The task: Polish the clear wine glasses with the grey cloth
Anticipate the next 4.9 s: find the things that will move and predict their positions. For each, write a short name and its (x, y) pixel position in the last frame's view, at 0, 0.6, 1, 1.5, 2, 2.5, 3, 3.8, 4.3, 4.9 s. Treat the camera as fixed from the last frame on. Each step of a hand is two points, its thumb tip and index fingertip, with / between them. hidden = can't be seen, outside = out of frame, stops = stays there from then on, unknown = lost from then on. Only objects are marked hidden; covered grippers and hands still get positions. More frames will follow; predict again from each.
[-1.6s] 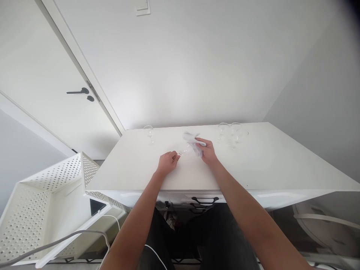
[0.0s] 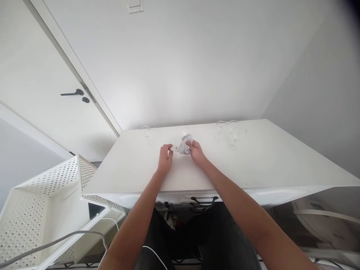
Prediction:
grey cloth: (185, 145) (178, 153) (179, 160) (183, 148) (183, 147) (183, 146) (184, 146) (179, 161) (187, 156) (216, 153)
clear wine glass: (180, 148) (174, 151) (174, 154) (173, 150) (175, 152) (175, 152) (175, 152) (168, 148) (186, 140) (226, 137)
left hand: (173, 151)/(175, 148) (176, 153)/(171, 145) (175, 152)/(173, 148) (174, 150)/(167, 144) (182, 160)/(176, 148) (182, 159)/(175, 149) (181, 158)/(175, 148) (173, 150)/(167, 143) (157, 146)/(158, 145) (175, 150)/(167, 160)
right hand: (185, 142)/(183, 144) (175, 156)/(175, 153) (177, 157)/(178, 160) (187, 141)/(185, 141) (183, 147)/(183, 145) (183, 147)/(182, 142) (184, 145)/(185, 142) (184, 162)/(171, 159) (191, 160)/(184, 154) (220, 158)/(216, 151)

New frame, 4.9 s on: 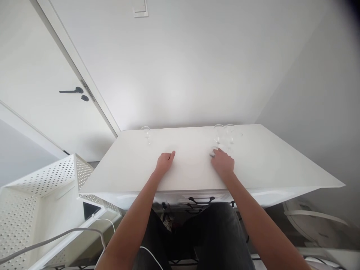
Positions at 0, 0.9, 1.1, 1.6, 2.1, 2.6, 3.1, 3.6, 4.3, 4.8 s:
grey cloth: (213, 154) (204, 156) (196, 155) (144, 138) (171, 141) (184, 151) (187, 139) (182, 141) (185, 148) (185, 147)
clear wine glass: (147, 135) (147, 135) (147, 135) (145, 133) (164, 139) (176, 150) (178, 143) (180, 144) (182, 149) (181, 148)
left hand: (175, 151)/(166, 160) (176, 152)/(169, 163) (175, 152)/(169, 162) (170, 158)/(167, 159) (160, 149)/(164, 151) (169, 149)/(172, 151) (169, 150)/(169, 151) (173, 151)/(172, 154) (177, 154)/(175, 156) (176, 154)/(175, 153)
right hand: (217, 159)/(213, 153) (209, 158)/(206, 155) (199, 157)/(195, 152) (148, 142)/(144, 128) (167, 135)/(168, 136) (180, 143)/(179, 143) (187, 140)/(189, 136) (185, 145)/(185, 142) (183, 151)/(183, 138) (184, 151)/(183, 143)

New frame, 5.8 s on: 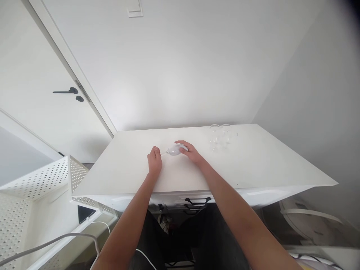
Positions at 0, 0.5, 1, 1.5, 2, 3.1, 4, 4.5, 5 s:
grey cloth: (176, 149) (176, 149) (181, 146) (184, 141) (182, 142) (180, 151) (180, 147) (186, 141) (175, 148)
clear wine glass: (172, 151) (172, 150) (177, 147) (180, 144) (179, 145) (177, 152) (178, 150) (180, 145) (173, 144)
left hand: (157, 148)/(160, 155) (158, 148)/(159, 155) (165, 151)/(164, 157) (169, 153)/(168, 156) (170, 154)/(168, 158) (171, 156)/(168, 160) (170, 155)/(168, 160) (169, 153)/(166, 158) (168, 151)/(168, 157)
right hand: (180, 148)/(176, 143) (180, 148)/(177, 141) (184, 143)/(181, 139) (191, 138)/(189, 133) (189, 140)/(190, 143) (182, 147)/(180, 146) (186, 149)/(182, 145) (190, 143)/(188, 139) (181, 144)/(173, 145)

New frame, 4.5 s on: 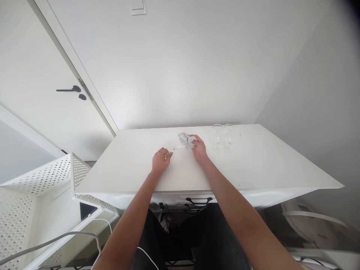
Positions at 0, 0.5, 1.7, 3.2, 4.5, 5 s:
grey cloth: (188, 140) (177, 147) (177, 155) (182, 146) (185, 148) (176, 160)
clear wine glass: (182, 145) (175, 143) (171, 151) (171, 150) (165, 147) (164, 148)
left hand: (171, 152)/(168, 157) (170, 150)/(170, 156) (170, 149)/(170, 147) (174, 155)/(170, 144) (169, 150)/(162, 140) (170, 150)/(162, 141)
right hand: (192, 143)/(190, 138) (183, 143)/(175, 145) (178, 153)/(177, 153) (181, 142)/(180, 148) (186, 143)/(184, 145) (178, 162)/(167, 156)

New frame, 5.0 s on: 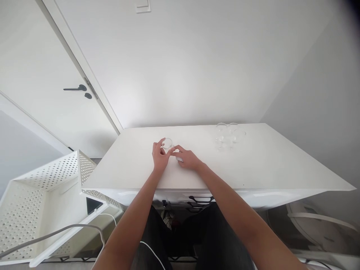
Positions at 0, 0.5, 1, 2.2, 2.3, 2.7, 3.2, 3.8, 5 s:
grey cloth: (179, 158) (179, 159) (184, 153) (193, 146) (184, 152) (184, 154) (183, 154) (183, 157) (185, 161)
clear wine glass: (168, 146) (168, 146) (186, 139) (213, 137) stops
left hand: (173, 148)/(166, 139) (172, 147)/(167, 140) (165, 144)/(167, 146) (171, 146)/(165, 156) (173, 147)/(166, 156) (176, 149)/(167, 156) (176, 150)/(167, 156) (182, 157)/(178, 159) (182, 156)/(173, 158)
right hand: (181, 161)/(170, 155) (179, 159)/(173, 154) (186, 153)/(183, 150) (193, 149)/(191, 146) (186, 154)/(183, 152) (184, 157)/(182, 156) (184, 157)/(182, 156) (181, 162)/(182, 154) (218, 127)/(221, 123)

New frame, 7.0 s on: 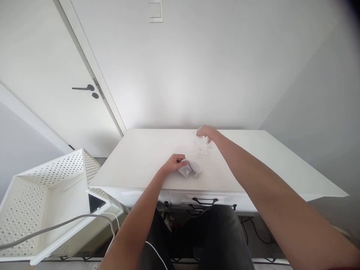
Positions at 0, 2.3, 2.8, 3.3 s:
grey cloth: (190, 170) (186, 175) stops
left hand: (189, 163)/(180, 164) (189, 168)/(188, 168) unknown
right hand: (196, 138)/(199, 138) (162, 138)/(165, 132) unknown

